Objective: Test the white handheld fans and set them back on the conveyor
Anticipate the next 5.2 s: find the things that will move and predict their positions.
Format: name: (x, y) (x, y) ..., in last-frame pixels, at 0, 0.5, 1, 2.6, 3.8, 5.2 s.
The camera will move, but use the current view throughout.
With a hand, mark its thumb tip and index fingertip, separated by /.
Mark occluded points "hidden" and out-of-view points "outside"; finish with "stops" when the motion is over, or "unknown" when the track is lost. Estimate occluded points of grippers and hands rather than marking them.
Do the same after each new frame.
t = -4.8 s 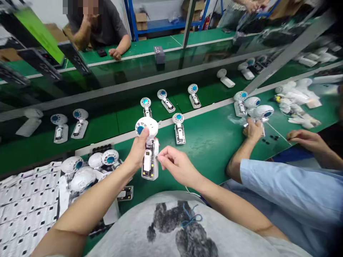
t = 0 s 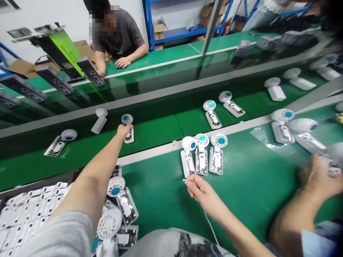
white charging cable: (186, 181) (187, 193) (190, 213) (191, 185) (194, 233) (225, 201)
white handheld fan: (128, 128) (187, 207) (196, 252) (178, 162) stops
white handheld fan: (99, 121) (99, 121) (99, 121) hidden (178, 224) (221, 153)
left hand: (134, 124)/(132, 125) (185, 168)/(182, 167) (200, 197)/(195, 185) unknown
right hand: (186, 180)/(187, 187) (188, 194)/(187, 200) (191, 215)/(194, 225) (192, 181)/(196, 192) (193, 233)/(197, 241) (225, 195)/(224, 203)

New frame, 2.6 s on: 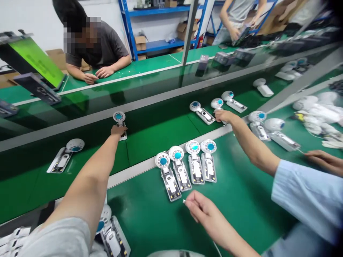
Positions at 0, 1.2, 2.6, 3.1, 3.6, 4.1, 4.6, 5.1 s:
white charging cable: (186, 203) outside (222, 217) (240, 207) (213, 198) (182, 221) outside outside
white handheld fan: hidden outside (212, 162) (229, 159) stops
white handheld fan: (65, 156) (65, 156) (65, 156) (65, 156) (117, 136) (167, 241) outside outside
right hand: (186, 198)/(192, 210) outside (222, 211)/(222, 220) (262, 184)/(261, 188) (212, 201)/(211, 203) (184, 223)/(185, 230) outside outside

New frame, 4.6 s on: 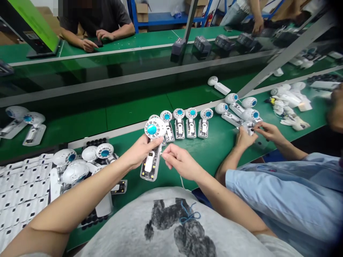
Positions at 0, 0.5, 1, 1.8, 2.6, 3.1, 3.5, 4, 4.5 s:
white charging cable: (163, 154) (162, 160) (184, 151) (173, 148) (157, 156) (154, 161) (153, 161) (159, 153) (162, 139)
white handheld fan: (152, 148) (153, 155) (137, 149) (147, 131) stops
white handheld fan: (107, 155) (107, 155) (107, 155) (109, 159) (130, 151) (137, 158) (141, 160) (138, 136) (141, 128)
white handheld fan: (34, 128) (34, 128) (34, 128) (34, 128) (34, 128) (34, 128) (34, 128) (34, 128) (94, 109)
left hand: (165, 137)/(166, 134) (166, 145)/(166, 145) (146, 141)/(142, 137) (120, 155)/(114, 139) (135, 131)/(139, 126) (151, 143)/(144, 123) (155, 145)/(146, 129) (146, 128)/(137, 122) (100, 105)/(99, 107)
right hand: (163, 154)/(166, 159) (160, 161)/(164, 166) (180, 154)/(179, 159) (173, 149)/(174, 154) (156, 156)/(156, 159) (154, 162)/(157, 166) (152, 164)/(154, 167) (158, 150)/(160, 156) (162, 137)/(162, 144)

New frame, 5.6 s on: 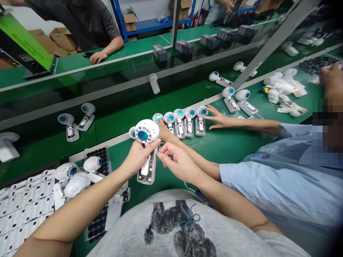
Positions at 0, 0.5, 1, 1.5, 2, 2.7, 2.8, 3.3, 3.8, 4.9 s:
white charging cable: (160, 153) (159, 157) (187, 148) (186, 148) (179, 138) (163, 142) (162, 145) (168, 148) (190, 144) (183, 146)
white handheld fan: (134, 133) (134, 133) (134, 133) (134, 133) (134, 133) (134, 133) (134, 133) (134, 133) (134, 133) (168, 131)
white handheld fan: (147, 150) (151, 151) (145, 133) (193, 127) stops
white handheld fan: (87, 116) (87, 116) (87, 116) (87, 116) (116, 119) (154, 122) (155, 125) (162, 139) (154, 120) (188, 119)
left hand: (160, 140)/(159, 138) (163, 144)/(160, 147) (156, 128)/(152, 129) (176, 113)/(170, 110) unknown
right hand: (159, 156)/(161, 159) (157, 160)/(162, 165) (185, 147)/(188, 153) (186, 145)/(188, 153) (179, 136)/(180, 144) (163, 142)/(164, 145) (163, 144)/(164, 148) (167, 151)/(169, 155) (189, 142)/(192, 147) (184, 144)/(185, 151)

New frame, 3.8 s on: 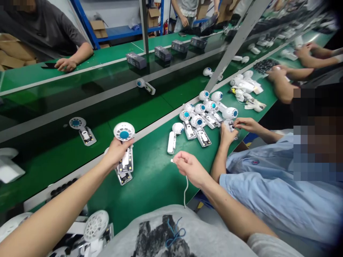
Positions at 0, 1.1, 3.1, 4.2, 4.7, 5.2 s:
white charging cable: (173, 161) (167, 163) (156, 165) (154, 153) (142, 167) (143, 176)
white handheld fan: (124, 175) (152, 145) hidden hidden hidden hidden
white handheld fan: (125, 146) (171, 130) stops
white handheld fan: (83, 131) (83, 131) (137, 157) (159, 133) stops
white handheld fan: (10, 164) (10, 164) (10, 164) (96, 128) (124, 163) (129, 174)
left hand: (138, 141)/(135, 138) (155, 146)/(151, 143) (144, 149)/(140, 146) (97, 129)/(102, 129) (123, 143)/(139, 155) (134, 155)/(140, 166)
right hand: (171, 159)/(175, 163) (166, 161)/(169, 167) (160, 162)/(163, 165) (154, 151)/(157, 157) (143, 167)/(144, 171) (142, 177)/(145, 182)

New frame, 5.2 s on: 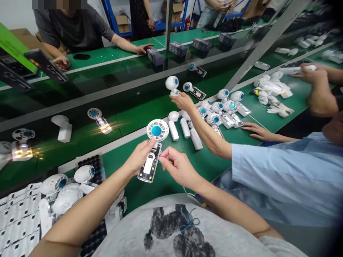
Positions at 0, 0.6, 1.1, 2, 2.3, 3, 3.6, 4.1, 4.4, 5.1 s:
white charging cable: (160, 157) (159, 155) (168, 181) (167, 174) (170, 169) (173, 164) (175, 162) (181, 162) (185, 151) (186, 141)
white handheld fan: (153, 150) (152, 146) (146, 126) (163, 128) stops
white handheld fan with lit LEDs: (100, 121) (100, 121) (100, 121) (122, 112) (126, 110) (133, 107) (138, 105) (144, 104) (147, 101) (152, 100)
left hand: (155, 137)/(157, 149) (160, 139)/(156, 148) (152, 118)/(150, 121) (129, 121)/(126, 117) (134, 123)/(130, 116) (135, 121)/(136, 112) (140, 117)/(141, 110) (145, 114)/(147, 107) (144, 123)/(136, 113) (155, 113)/(156, 105)
right hand: (160, 158)/(162, 162) (157, 155)/(159, 158) (168, 179)/(169, 185) (157, 162)/(154, 161) (167, 165)/(166, 170) (173, 160)/(174, 168) (181, 155)/(177, 156) (227, 130)/(232, 135) (184, 150)/(183, 155) (188, 137)/(184, 147)

